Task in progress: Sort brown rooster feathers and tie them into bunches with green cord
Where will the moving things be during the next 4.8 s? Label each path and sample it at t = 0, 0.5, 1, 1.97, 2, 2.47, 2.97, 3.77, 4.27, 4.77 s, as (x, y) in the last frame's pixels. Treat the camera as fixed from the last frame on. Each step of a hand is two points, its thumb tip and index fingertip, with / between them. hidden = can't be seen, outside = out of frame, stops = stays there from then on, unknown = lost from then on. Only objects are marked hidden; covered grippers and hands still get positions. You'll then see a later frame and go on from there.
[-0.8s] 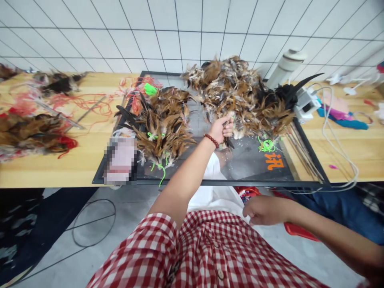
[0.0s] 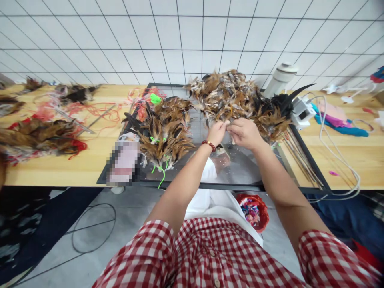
brown feather bunch: (221, 136) (225, 137) (223, 135) (231, 143) (231, 143) (228, 139) (227, 137) (228, 137) (228, 137) (224, 130)
short green cord: (227, 124) (229, 117) (226, 121) (236, 132) (236, 132) (233, 126) (234, 124) (231, 125) (230, 126) (226, 124)
left hand: (227, 122)/(226, 130) (228, 122)/(231, 129) (224, 119)/(228, 120) (237, 135)/(234, 140) (236, 134)/(233, 140) (230, 127)/(232, 135) unknown
right hand: (231, 129)/(228, 132) (230, 125)/(228, 120) (230, 123)/(234, 127) (228, 127)/(235, 129) (229, 126)/(236, 128) (232, 124)/(235, 127) (235, 123)/(234, 124) (233, 123)/(235, 126) (229, 123)/(232, 125) (236, 126)/(236, 126)

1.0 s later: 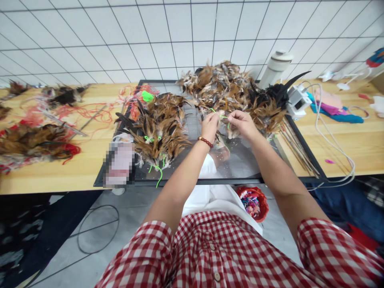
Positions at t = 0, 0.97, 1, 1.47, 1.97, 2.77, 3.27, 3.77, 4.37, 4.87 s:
brown feather bunch: (219, 130) (227, 138) (227, 138) (224, 135) (223, 133) (224, 132) (224, 132) (220, 125) (216, 126) (219, 121)
short green cord: (221, 116) (232, 127) (231, 127) (228, 121) (229, 119) (226, 120) (225, 121) (221, 119) (217, 120) (218, 118)
left hand: (219, 114)/(223, 115) (232, 130)/(230, 135) (232, 129)/(229, 135) (226, 122)/(228, 130) unknown

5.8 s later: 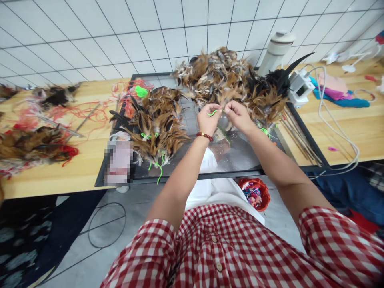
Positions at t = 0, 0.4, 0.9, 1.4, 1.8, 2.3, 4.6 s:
brown feather bunch: (220, 112) (218, 109) (220, 103) (160, 83) (150, 122) (152, 123) (152, 123)
short green cord: (214, 113) (216, 114) (220, 112) (167, 104) (159, 119) (151, 134) (151, 134)
left hand: (219, 110)/(218, 108) (214, 109)/(212, 110) (218, 110)/(209, 110) (168, 104)/(159, 105) (165, 123)/(162, 123) (201, 124)/(203, 119) (201, 115)/(201, 108)
right hand: (224, 110)/(226, 114) (221, 109)/(225, 114) (221, 110)/(224, 113) (217, 118)/(218, 120) (218, 120)/(218, 120) (215, 117)/(214, 115) (225, 115)/(220, 114)

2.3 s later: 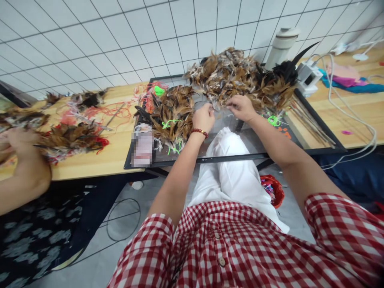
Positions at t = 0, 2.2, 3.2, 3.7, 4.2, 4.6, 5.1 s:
left hand: (212, 114)/(215, 110) (212, 108)/(212, 101) (220, 102)/(219, 104) (221, 104)/(224, 104) (213, 100)/(215, 101) (209, 97)/(208, 101) (215, 101)/(216, 101)
right hand: (225, 108)/(223, 108) (234, 108)/(230, 107) (229, 109)/(225, 108) (225, 106)/(226, 108) (227, 107)/(224, 108) (225, 112)/(222, 110) (220, 105)/(222, 108)

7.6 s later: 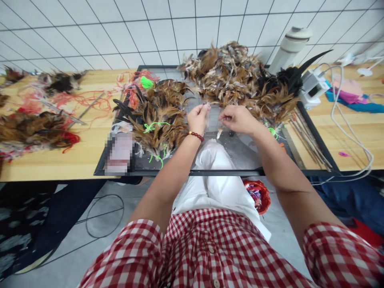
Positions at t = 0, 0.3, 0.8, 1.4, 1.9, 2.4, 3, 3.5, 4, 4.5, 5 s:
small brown and white feather bunch: (207, 110) (209, 111) (216, 114) (219, 114) (221, 122) (211, 114) (217, 115) (215, 114) (208, 112) (208, 113) (215, 112)
left hand: (210, 102)/(209, 106) (209, 101)/(209, 105) (218, 103)/(217, 105) (224, 106)/(221, 113) (231, 117)/(226, 122) (214, 106)/(214, 109) (220, 109)/(220, 110) (217, 106)/(216, 107) (205, 96)/(206, 101) (208, 98)/(208, 103) (217, 107)/(218, 107)
right hand: (221, 123)/(216, 122) (217, 127)/(219, 126) (216, 107)/(221, 112) (220, 107)/(216, 106) (221, 115)/(224, 117) (233, 117)/(228, 117) (217, 107)/(224, 107) (212, 118)/(217, 110) (229, 112)/(228, 108) (233, 117)/(232, 117) (220, 106)/(223, 109)

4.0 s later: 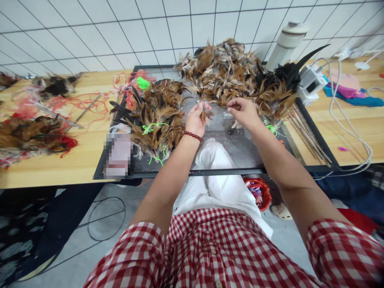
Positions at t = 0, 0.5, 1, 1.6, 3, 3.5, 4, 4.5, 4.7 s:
small brown and white feather bunch: (206, 112) (207, 113) (214, 112) (217, 116) (221, 118) (208, 113) (208, 114) (211, 114) (212, 114)
left hand: (203, 95)/(204, 101) (206, 98)/(206, 103) (215, 106)/(216, 107) (223, 109)/(219, 111) (227, 112)/(224, 118) (211, 103)/(210, 108) (211, 101)/(210, 107) (212, 102)/(211, 108) (215, 104)/(214, 108)
right hand: (228, 111)/(226, 107) (231, 116)/(231, 116) (218, 105)/(222, 109) (216, 110)/(219, 111) (217, 109)/(222, 112) (227, 100)/(223, 93) (236, 112)/(228, 104) (227, 109)/(226, 111) (223, 108)/(226, 112)

